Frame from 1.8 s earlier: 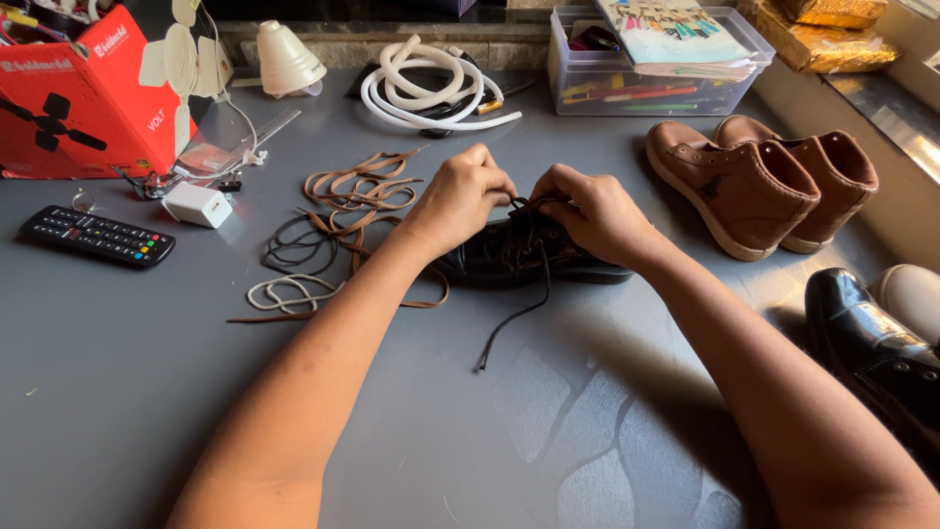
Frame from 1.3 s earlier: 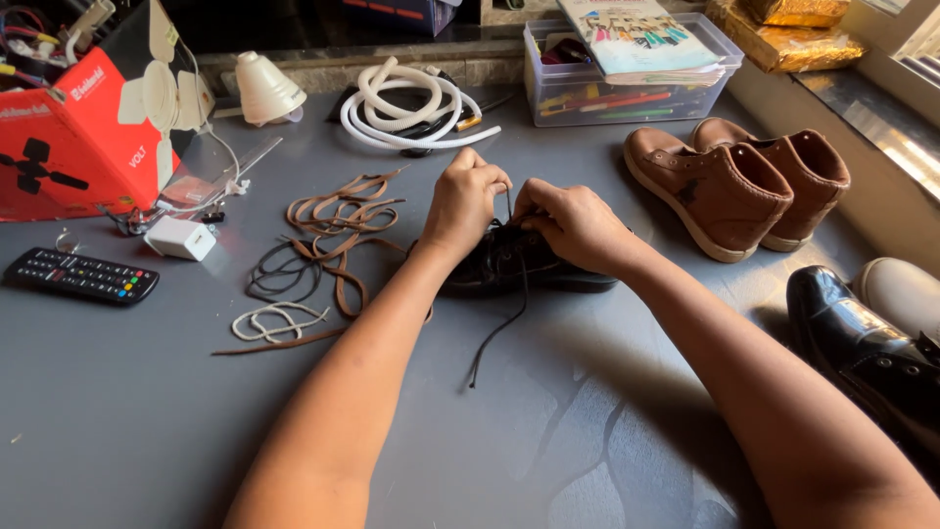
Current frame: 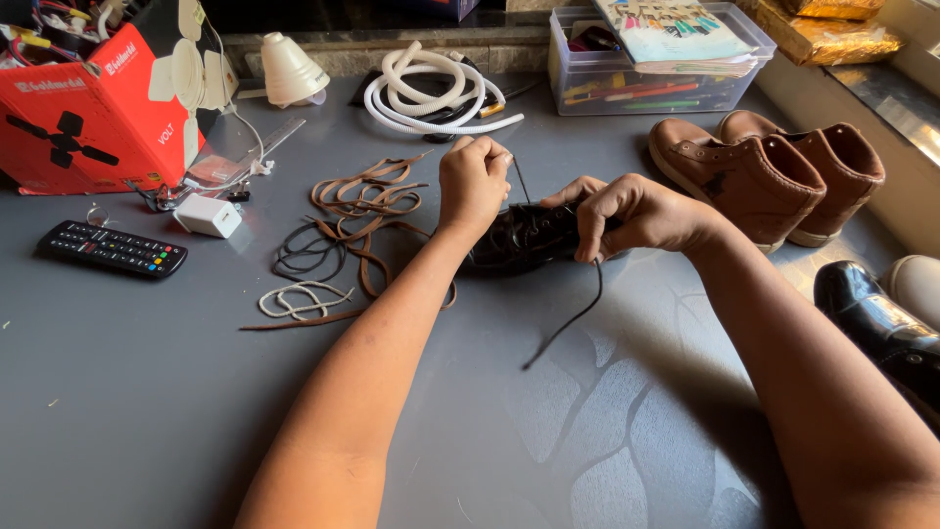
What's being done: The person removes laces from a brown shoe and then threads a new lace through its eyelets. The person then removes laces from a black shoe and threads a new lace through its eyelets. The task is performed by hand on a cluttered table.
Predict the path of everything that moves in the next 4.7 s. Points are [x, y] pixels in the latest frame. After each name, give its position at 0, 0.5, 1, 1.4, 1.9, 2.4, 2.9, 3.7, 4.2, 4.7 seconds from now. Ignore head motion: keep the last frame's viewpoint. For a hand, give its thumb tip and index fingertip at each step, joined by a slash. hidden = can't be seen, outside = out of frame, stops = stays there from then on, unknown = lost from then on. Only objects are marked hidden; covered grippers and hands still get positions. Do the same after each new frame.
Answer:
black leather dress shoe: [529, 240] [535, 244] [531, 239] [539, 245] [544, 245] stops
black shoelace: [593, 262] [577, 194] [483, 175] [470, 193] [550, 181] [548, 191] [548, 192] [554, 186] [558, 195] [557, 194]
left hand: [509, 156]/[507, 165] [554, 221]/[571, 200] [402, 82]/[418, 81] [455, 103]/[465, 98] [552, 178]/[543, 177] [544, 182]/[533, 186] [545, 186]/[534, 191] [547, 181]/[535, 187] [548, 189]/[535, 194] [547, 188]/[536, 195]
right hand: [593, 266]/[590, 261] [581, 181]/[585, 169] [570, 203]/[552, 185] [565, 196]/[566, 187] [578, 187]/[581, 176] [575, 187]/[580, 173] [572, 187]/[578, 175] [583, 185]/[580, 174] [574, 185]/[578, 177] [573, 186]/[575, 181]

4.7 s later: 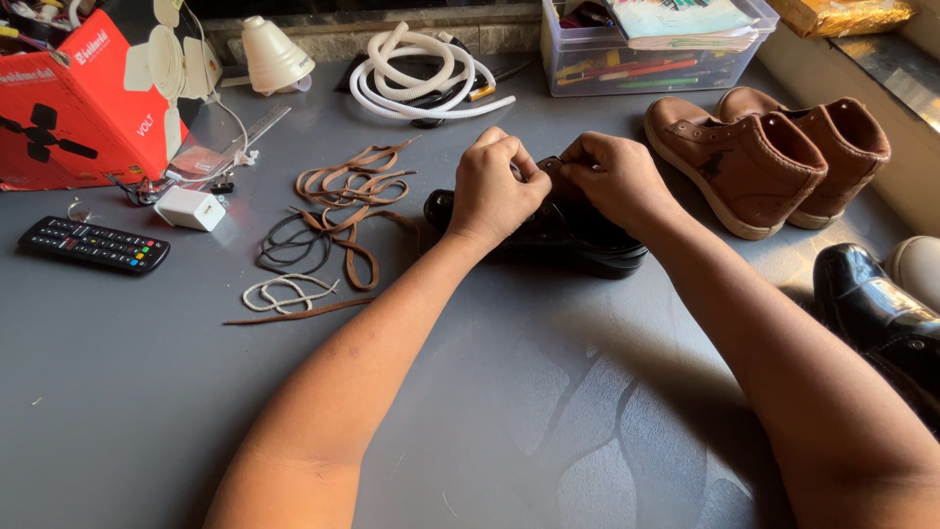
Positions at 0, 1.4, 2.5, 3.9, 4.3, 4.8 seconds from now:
black shoelace: [548, 179] [539, 169] [546, 176] [556, 182] [581, 149] [586, 144]
left hand: [537, 173]/[525, 180] [538, 167]/[531, 162] [539, 174]/[530, 176] [551, 179]/[538, 185] [544, 153]/[526, 163] [531, 183]/[552, 179]
right hand: [564, 170]/[567, 165] [553, 164]/[548, 160] [564, 176]/[569, 165] [566, 186]/[556, 170] [623, 115]/[617, 113] [655, 104]/[657, 95]

